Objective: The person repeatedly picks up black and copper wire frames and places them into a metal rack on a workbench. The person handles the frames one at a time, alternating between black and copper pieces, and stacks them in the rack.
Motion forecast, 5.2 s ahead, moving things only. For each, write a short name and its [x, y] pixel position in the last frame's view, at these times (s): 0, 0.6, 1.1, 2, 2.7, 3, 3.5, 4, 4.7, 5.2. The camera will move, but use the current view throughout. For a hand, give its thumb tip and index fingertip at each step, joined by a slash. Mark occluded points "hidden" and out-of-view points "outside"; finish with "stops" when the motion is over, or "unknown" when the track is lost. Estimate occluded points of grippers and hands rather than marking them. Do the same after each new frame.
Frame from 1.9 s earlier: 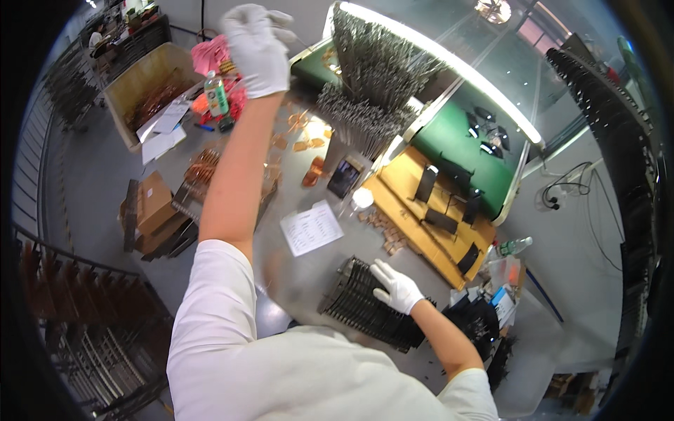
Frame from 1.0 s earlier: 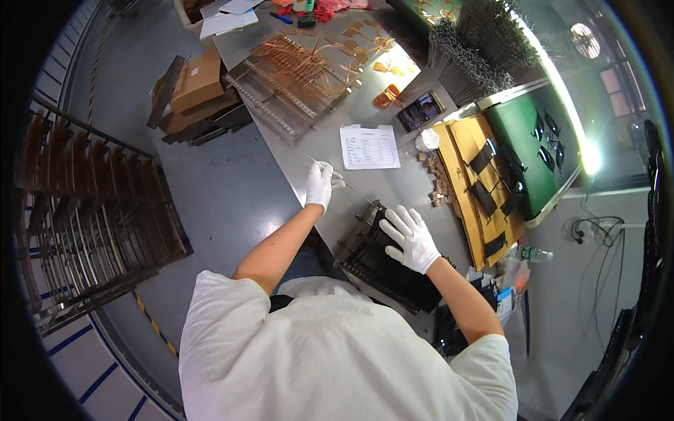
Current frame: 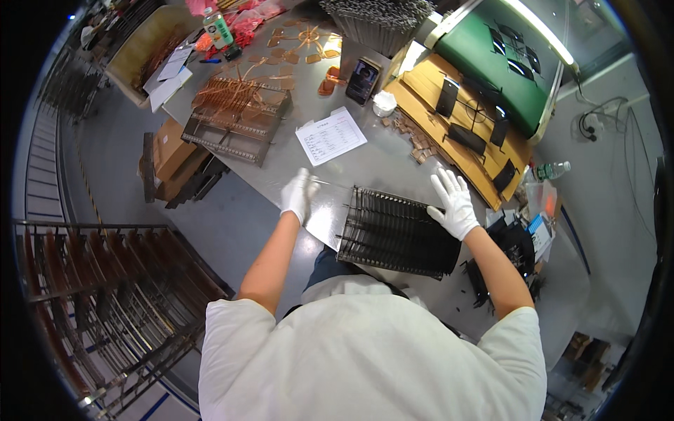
metal rack of black lenses: [400, 234] [395, 232] [396, 231] [411, 233] [410, 225] [409, 222] [409, 216] [444, 202] hidden hidden
left hand: [306, 170]/[311, 174] [348, 203]/[340, 173] [351, 196]/[345, 186] [364, 199]/[366, 167] [407, 162]/[410, 155] [413, 183]/[420, 180] [405, 194]/[409, 194] [394, 240]/[435, 219] unknown
right hand: [427, 210]/[429, 180] [428, 204]/[430, 180] [430, 202]/[432, 182] [432, 192]/[429, 201] [429, 247]/[433, 237] [425, 244]/[431, 234] [413, 230]/[420, 223] [455, 190]/[454, 183] [587, 197]/[601, 173] [499, 308]/[506, 301]

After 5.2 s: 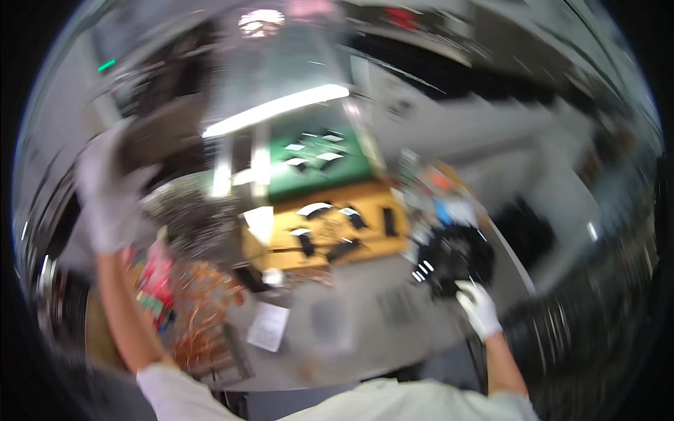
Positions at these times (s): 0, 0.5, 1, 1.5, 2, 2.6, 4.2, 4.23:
slotted metal rack: hidden hidden hidden hidden [470, 367] [469, 305] [331, 339] [331, 339]
black cross-shaped lens frame: [329, 229] [329, 229] [329, 229] [329, 229] [329, 229] [329, 229] [250, 326] [240, 330]
left hand: [141, 169]/[128, 122] [180, 291]/[156, 265] [440, 342]/[435, 336] [427, 348]/[439, 343] [437, 351]/[440, 344] [449, 376]/[437, 328] [245, 349]/[228, 317] [234, 353]/[218, 321]
right hand: [459, 296]/[459, 286] [542, 326]/[548, 319] [499, 369]/[498, 370] [486, 354]/[494, 346] [479, 371]/[480, 368] [453, 351]/[454, 343] [308, 344]/[302, 326] [311, 339]/[306, 323]

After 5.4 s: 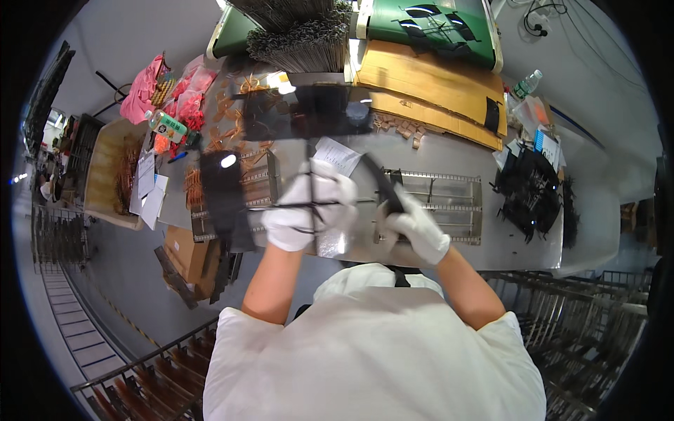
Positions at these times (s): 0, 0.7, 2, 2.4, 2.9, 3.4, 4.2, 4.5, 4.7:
black cross-shaped lens frame: [313, 203] [278, 203] [311, 226] [333, 261] hidden hidden hidden hidden hidden
black cross-shaped lens frame: [437, 28] [437, 28] [437, 28] [437, 28] [437, 28] [437, 28] [428, 81] [385, 135] [437, 154]
black visor lens: [383, 187] [400, 193] [391, 204] stops
black visor lens: [305, 112] [262, 122] [404, 196] [402, 199] stops
black visor lens: [225, 200] [197, 220] [266, 165] [348, 219] [412, 196] hidden hidden hidden hidden
black visor lens: hidden hidden hidden hidden hidden hidden hidden [358, 114] [342, 112]
black visor lens: hidden hidden hidden hidden hidden hidden hidden [393, 194] [371, 200]
left hand: [290, 210]/[321, 162] [256, 204]/[291, 160] [295, 181]/[347, 223] [363, 246]/[355, 252] [166, 166]/[181, 151] [429, 204]/[416, 168] [421, 209]/[413, 175] [436, 167]/[413, 120] [462, 173]/[454, 119]
right hand: [396, 213]/[378, 191] [394, 198]/[392, 201] [396, 194]/[403, 192] [364, 234]/[350, 187] [406, 190]/[399, 211] [416, 171]/[424, 150] [457, 119]/[452, 104] [465, 199]/[447, 180] [462, 188]/[461, 168]

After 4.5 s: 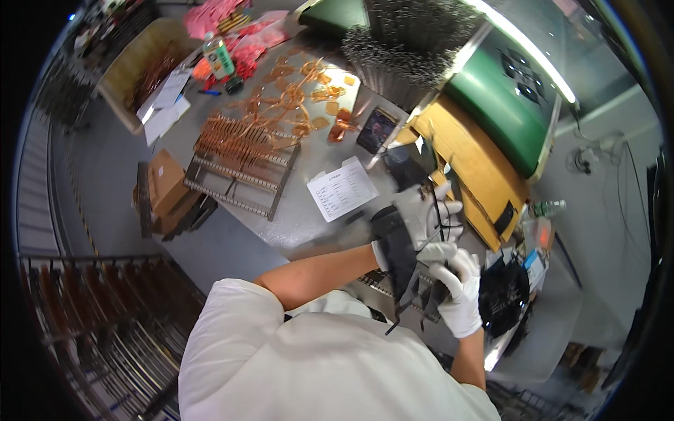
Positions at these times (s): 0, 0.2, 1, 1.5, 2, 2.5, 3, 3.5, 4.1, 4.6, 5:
black cross-shaped lens frame: [437, 216] [470, 263] [351, 208] [384, 281] [314, 231] [386, 308] [340, 281] [417, 329] hidden hidden hidden
black visor lens: hidden hidden [397, 170] [384, 263] [402, 254] [400, 257] [398, 261] [398, 261] [398, 261] hidden hidden
black visor lens: [409, 166] [400, 158] [331, 102] [388, 169] [340, 143] [397, 233] [412, 258] [407, 260] [401, 263] hidden hidden
black visor lens: [397, 253] [379, 250] [245, 225] [270, 233] [219, 225] [318, 210] [308, 181] [398, 230] [411, 259] hidden hidden
left hand: [447, 251]/[451, 199] [466, 271]/[489, 227] [348, 226]/[361, 152] [353, 233]/[383, 227] [287, 227]/[332, 191] [341, 242]/[369, 277] [309, 206]/[348, 277] [399, 268]/[378, 308] [118, 140]/[147, 120] [153, 156]/[180, 154] [141, 124]/[159, 125]
right hand: [452, 286]/[448, 265] [454, 276]/[461, 257] [396, 252]/[402, 247] [383, 283]/[379, 243] [399, 255]/[391, 254] [385, 273]/[421, 235] [410, 256]/[393, 261] [403, 266]/[438, 233] [411, 252]/[391, 262] [414, 246]/[447, 231] [448, 245]/[461, 242]

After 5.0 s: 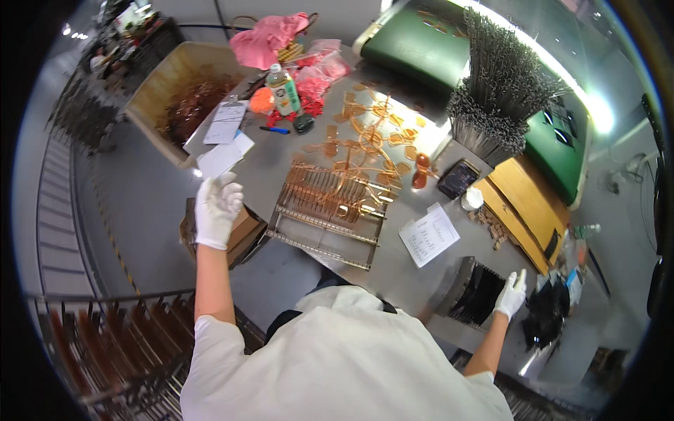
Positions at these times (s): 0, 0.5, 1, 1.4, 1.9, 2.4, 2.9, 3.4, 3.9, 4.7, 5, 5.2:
copper-tinted lens frame: [345, 187] [345, 187] [345, 187] [350, 176] [381, 111] [379, 109] [386, 89] [304, 127] [333, 139] [301, 143] [326, 156] [303, 183]
copper-tinted lens stack: hidden hidden hidden hidden hidden hidden hidden hidden hidden [472, 231] [398, 215] [388, 253]
left hand: [209, 176]/[231, 176] [212, 147]/[229, 148] [245, 160]/[256, 165] [252, 195]/[261, 197] [248, 213]/[256, 213] [248, 215]/[256, 214] [251, 214]/[259, 213] [323, 148]/[313, 105] [332, 160]/[344, 112] [290, 167]/[311, 118] [300, 170]/[336, 162] [301, 210]/[327, 191]
right hand: [514, 275]/[523, 270] [505, 283]/[496, 291] [418, 202]/[415, 195] [368, 183]/[367, 175] [404, 113]/[406, 108] [397, 123]/[405, 106] [397, 105]/[403, 96] [332, 155]/[336, 129] [341, 207]/[354, 165] [413, 222]/[405, 216] [449, 194]/[356, 186] [372, 268]/[366, 257]

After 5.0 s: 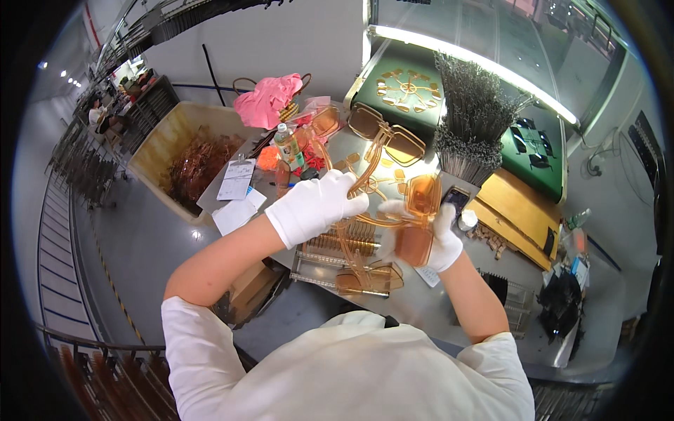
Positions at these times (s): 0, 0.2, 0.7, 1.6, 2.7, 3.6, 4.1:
copper-tinted lens frame: [353, 195] [337, 218] [308, 200] hidden hidden hidden hidden
copper-tinted lens stack: [417, 226] [413, 258] [376, 241] [403, 272] [396, 239] [381, 235] [381, 235]
left hand: [333, 208]/[362, 199] [338, 239]/[357, 222] [280, 198]/[322, 162] [290, 216]/[296, 211] [366, 261]/[368, 256] [330, 241]/[337, 240] [359, 237]/[362, 227]
right hand: [450, 203]/[382, 212] [403, 274]/[396, 266] [387, 244]/[369, 235] [385, 278]/[383, 258] [386, 259]/[389, 238] [391, 267]/[385, 238] [397, 273]/[390, 237]

